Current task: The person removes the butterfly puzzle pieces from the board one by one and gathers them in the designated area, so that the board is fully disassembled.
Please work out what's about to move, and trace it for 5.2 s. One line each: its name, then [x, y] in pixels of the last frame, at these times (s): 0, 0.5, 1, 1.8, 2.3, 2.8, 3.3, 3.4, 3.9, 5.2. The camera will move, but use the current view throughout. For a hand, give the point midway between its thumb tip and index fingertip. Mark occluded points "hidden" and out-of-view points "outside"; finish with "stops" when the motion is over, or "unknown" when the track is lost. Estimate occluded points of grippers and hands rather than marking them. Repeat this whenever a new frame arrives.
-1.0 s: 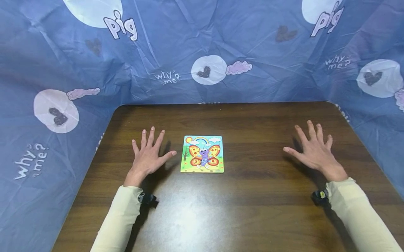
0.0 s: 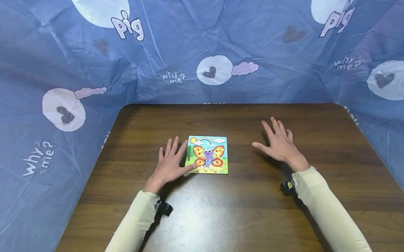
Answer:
right hand: [254, 132] [234, 132] [220, 135] [203, 138] [198, 139] [195, 141] [193, 142] [193, 141] [193, 142] [189, 141]

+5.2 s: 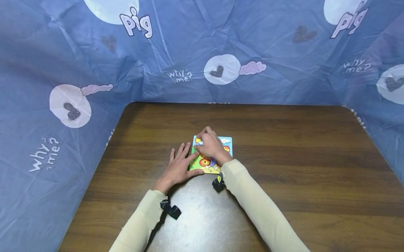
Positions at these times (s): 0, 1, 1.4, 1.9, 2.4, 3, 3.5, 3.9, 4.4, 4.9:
puzzle piece with yellow sun: [200, 142] [200, 142] [200, 142] [200, 142] [200, 142] [200, 141] [202, 139] [203, 139] [212, 138] [227, 138]
right hand: [194, 141] [193, 141] [192, 140] [192, 140] [193, 142] [194, 141] [195, 139] [195, 138] [204, 139] [218, 139]

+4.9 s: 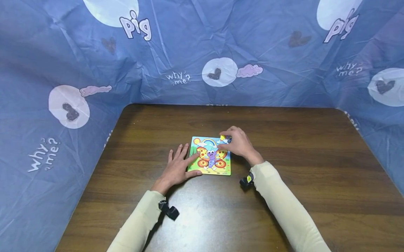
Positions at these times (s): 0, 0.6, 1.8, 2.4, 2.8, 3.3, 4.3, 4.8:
puzzle piece with yellow sun: [225, 139] [244, 141] [249, 140] stops
right hand: [216, 140] [234, 141] [239, 140] [240, 139] [238, 135] [226, 134] [202, 143] [201, 144]

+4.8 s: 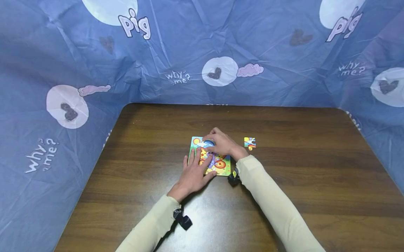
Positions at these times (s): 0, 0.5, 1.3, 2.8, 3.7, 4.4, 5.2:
puzzle piece with rainbow: [210, 143] [210, 143] [209, 144] [218, 141] [250, 141] [268, 141] [273, 142]
right hand: [201, 144] [201, 145] [199, 145] [211, 142] [240, 141] [258, 141] [262, 143]

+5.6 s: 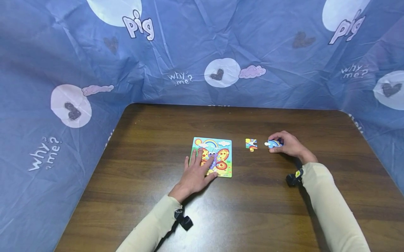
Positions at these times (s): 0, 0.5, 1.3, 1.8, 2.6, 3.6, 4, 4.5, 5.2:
right hand: [264, 144] [264, 142] [235, 135] [214, 147] [214, 153] [215, 152] [215, 148] [217, 147] [218, 145]

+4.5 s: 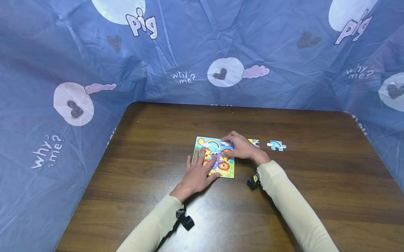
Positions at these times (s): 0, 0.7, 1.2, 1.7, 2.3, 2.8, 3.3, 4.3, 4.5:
puzzle piece with cloud and wing tip: [228, 146] [230, 145] [240, 144] [259, 145] [282, 144] [297, 145] stops
right hand: [219, 146] [220, 145] [232, 144] [251, 145] [272, 143] [286, 145] stops

